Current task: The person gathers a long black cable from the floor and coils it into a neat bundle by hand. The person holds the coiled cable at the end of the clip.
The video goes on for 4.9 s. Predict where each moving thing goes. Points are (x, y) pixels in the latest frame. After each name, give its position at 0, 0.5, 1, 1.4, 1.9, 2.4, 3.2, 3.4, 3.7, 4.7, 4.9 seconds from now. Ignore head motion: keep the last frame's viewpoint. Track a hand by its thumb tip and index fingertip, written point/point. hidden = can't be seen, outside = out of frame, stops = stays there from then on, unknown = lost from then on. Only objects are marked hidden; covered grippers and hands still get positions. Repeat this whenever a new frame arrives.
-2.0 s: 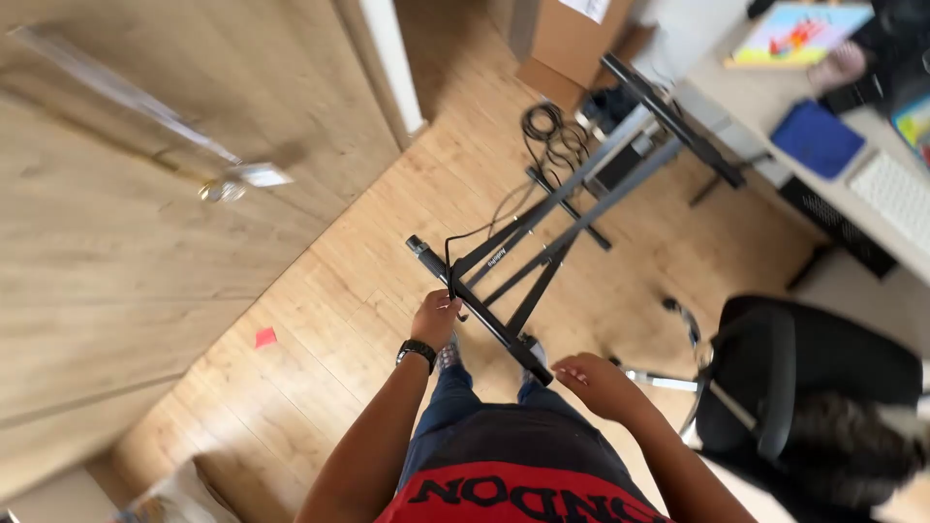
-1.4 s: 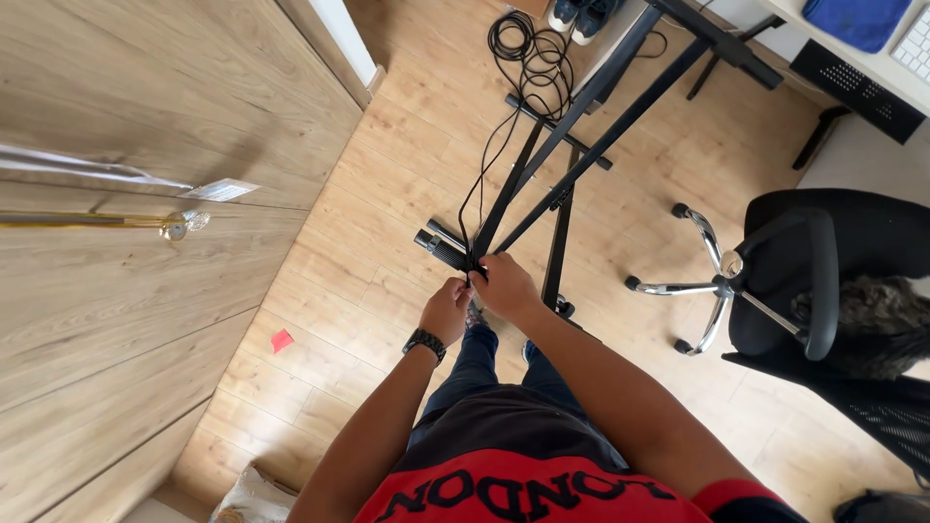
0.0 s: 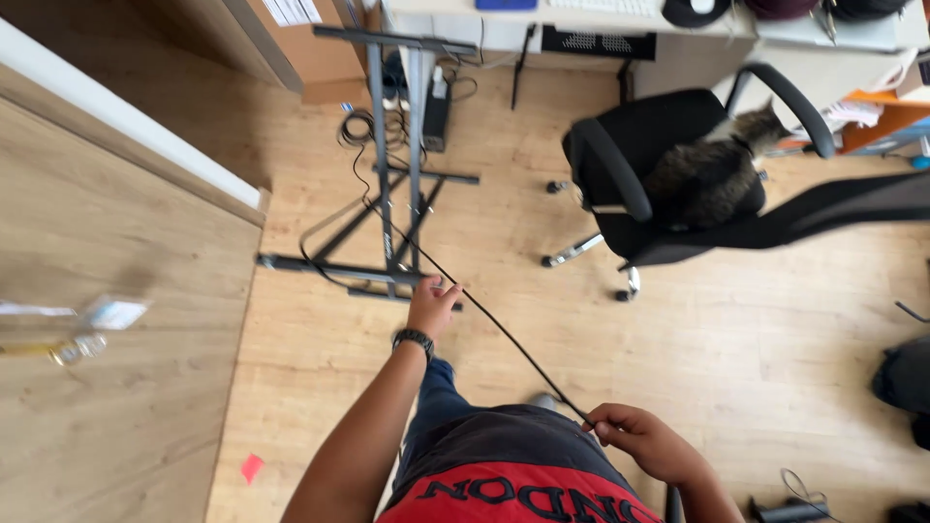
long black cable: (443, 273) (544, 320) (574, 309) (546, 326) (641, 337) (689, 363) (722, 331) (717, 323) (712, 350) (714, 329) (740, 359)
left hand: (459, 284)/(443, 281) (549, 317)/(549, 323) (676, 415)/(675, 400) (460, 264)/(482, 265) (650, 338)/(649, 330) (696, 347)/(693, 342) (852, 415)/(820, 420) (773, 404)/(760, 406) (651, 320)/(666, 313) (758, 418)/(753, 412) (682, 366)/(673, 338)
right hand: (597, 424)/(581, 433) outside (674, 418)/(662, 438) (699, 429)/(723, 445) (713, 359)/(729, 362) (775, 406)/(772, 402) (789, 334)/(737, 355) (764, 344)/(753, 358) (820, 416)/(822, 435) (745, 336)/(714, 341) (785, 377)/(763, 383)

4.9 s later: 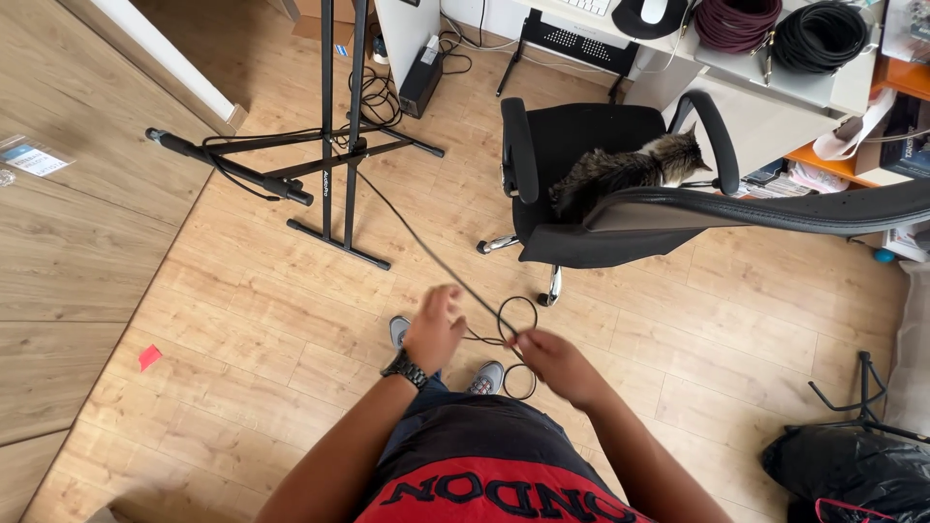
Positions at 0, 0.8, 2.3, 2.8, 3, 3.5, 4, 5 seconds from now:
long black cable: (494, 315) (512, 343) (520, 331) (488, 317) (513, 329) (506, 336) (507, 321) (505, 332)
left hand: (463, 320)/(460, 291) (510, 343)/(512, 338) (506, 337)/(498, 333) (564, 409)/(574, 395) (515, 347)/(524, 312) (450, 314)/(447, 312) (547, 378)/(539, 371) (470, 312)/(469, 310)
right hand: (522, 340)/(511, 345) (597, 381)/(585, 399) (628, 362)/(618, 371) (499, 322)/(485, 323) (532, 338)/(519, 336) (717, 407)/(699, 409) (573, 341)/(562, 352) (627, 393)/(609, 401)

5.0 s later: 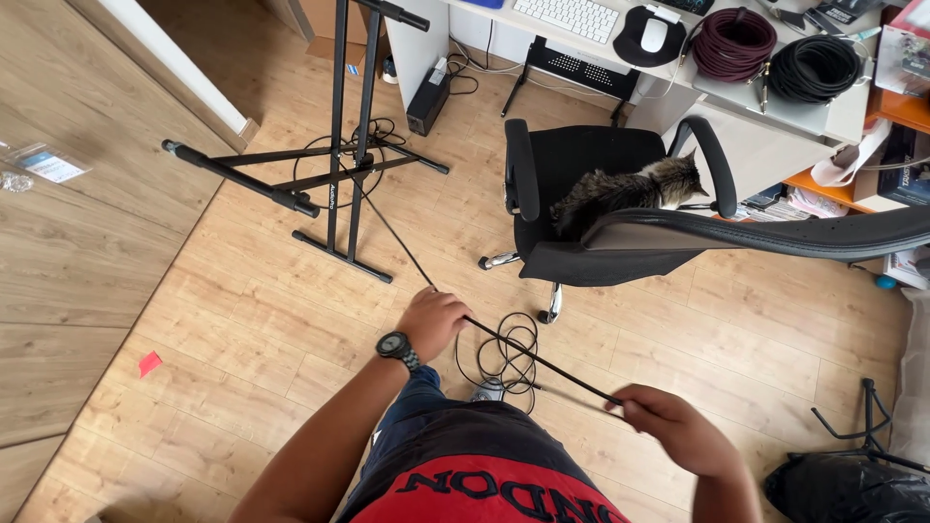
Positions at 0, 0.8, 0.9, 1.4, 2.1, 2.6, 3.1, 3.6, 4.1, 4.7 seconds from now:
long black cable: (504, 341) (527, 349) (516, 335) (498, 316) (513, 340) (521, 364) (523, 371) (500, 355) (462, 332) (459, 305)
left hand: (470, 321)/(469, 319) (530, 368)/(537, 362) (546, 394)/(543, 383) (573, 412)/(565, 390) (458, 325)/(455, 323) (515, 358)/(492, 363) (519, 383)/(510, 370) (498, 359)/(487, 353) (420, 328)/(420, 327) (343, 266)/(345, 272)
right hand: (625, 404)/(606, 413) (597, 371)/(575, 369) (570, 348)/(560, 345) (503, 323)/(494, 330) (684, 398)/(664, 402) (595, 388)/(592, 378) (571, 381)/(567, 383) (527, 387)/(534, 349) (505, 344)/(510, 353) (499, 336)/(523, 320)

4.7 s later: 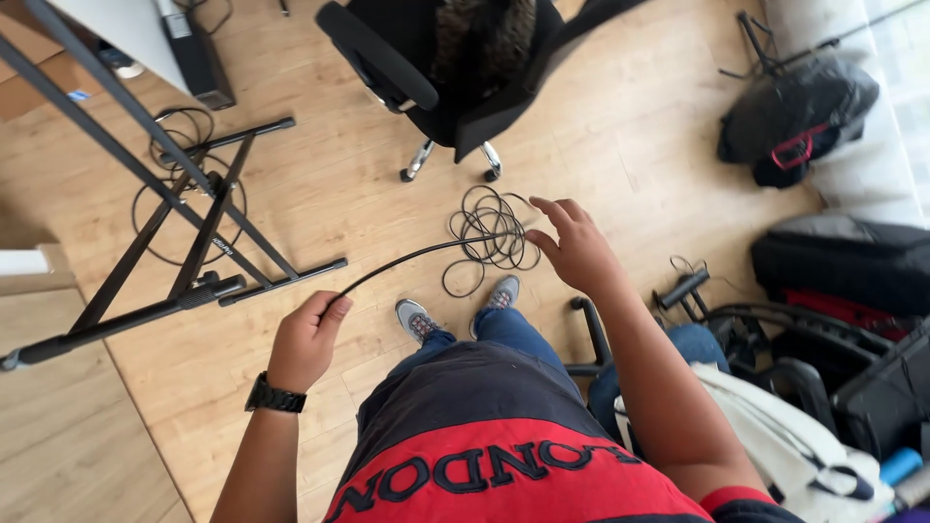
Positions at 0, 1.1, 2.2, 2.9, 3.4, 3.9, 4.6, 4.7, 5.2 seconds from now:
long black cable: (472, 240) (583, 211) (623, 240) (601, 246) (692, 259) (682, 285) (661, 295) stops
left hand: (346, 303)/(350, 305) (597, 273)/(587, 260) (621, 310)/(604, 240) (509, 313)/(505, 307) (713, 297)/(705, 287) (721, 249)/(714, 247) (702, 258)/(701, 254) (701, 261)/(701, 255) (710, 258)/(711, 247)
right hand: (528, 234)/(534, 202) (620, 300)/(601, 274) (708, 293)/(708, 329) (807, 250)/(771, 245) (713, 263)/(671, 282) (698, 244)/(663, 277) (691, 247)/(670, 286) (699, 247)/(689, 286) (705, 248)/(703, 284)

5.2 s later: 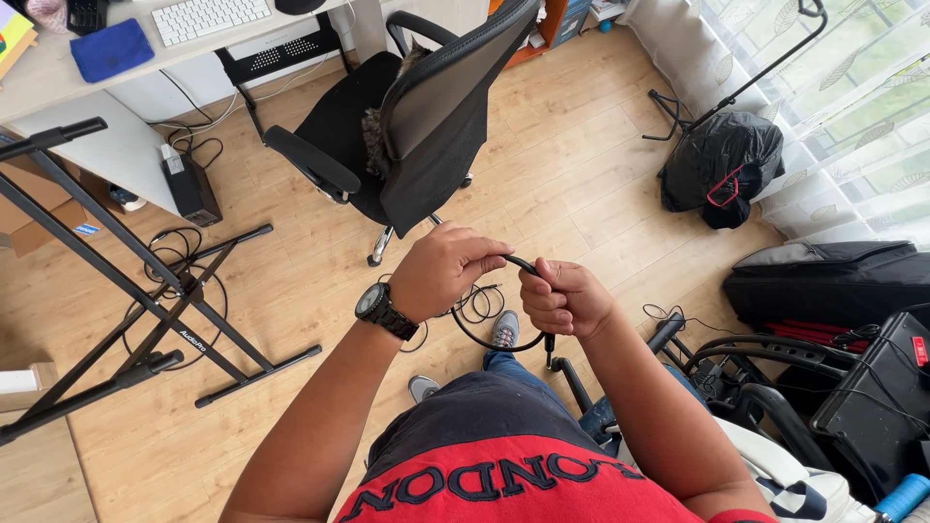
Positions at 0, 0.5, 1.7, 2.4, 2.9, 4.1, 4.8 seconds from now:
long black cable: (501, 302) (514, 302) (489, 261) (522, 259) (522, 269) (548, 293) (529, 301)
left hand: (506, 258)/(512, 250) (519, 265)/(527, 257) (479, 315)/(462, 314) (525, 280)/(520, 265) (491, 278)/(497, 270) (501, 247)/(505, 259) (539, 262)/(551, 242)
right hand: (540, 260)/(546, 292) (544, 286)/(542, 309) (552, 268)/(553, 289) (532, 259)/(509, 263) (553, 253)/(540, 273) (612, 267)/(594, 284) (566, 280)/(561, 303)

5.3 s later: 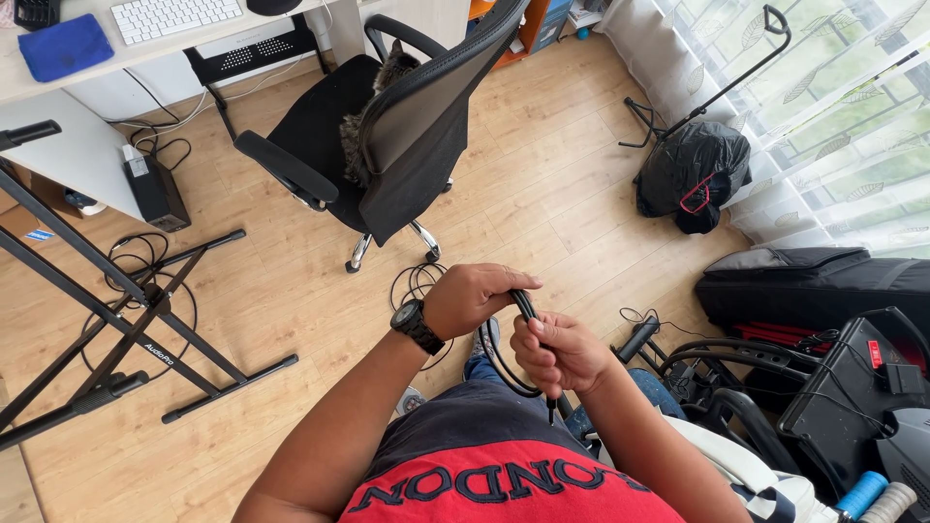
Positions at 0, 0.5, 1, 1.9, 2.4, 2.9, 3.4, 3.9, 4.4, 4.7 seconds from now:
long black cable: (511, 331) (520, 330) (575, 276) (537, 281) (513, 304) (516, 308) (523, 315) (520, 316) (516, 311) (505, 317)
left hand: (523, 294)/(538, 283) (478, 311)/(482, 312) (407, 356)/(405, 349) (518, 283)/(519, 279) (516, 274)/(516, 260) (515, 267)/(521, 245) (520, 267)/(547, 256) (527, 275)/(545, 272) (460, 274)/(454, 265) (503, 341)/(500, 338)
right hand: (534, 320)/(529, 344) (576, 320)/(582, 346) (645, 260)/(644, 284) (541, 272)/(529, 293) (549, 284)/(541, 310) (567, 281)/(566, 308) (540, 304)/(525, 310) (534, 301)/(531, 331) (546, 297)/(553, 326) (526, 308)/(535, 332)

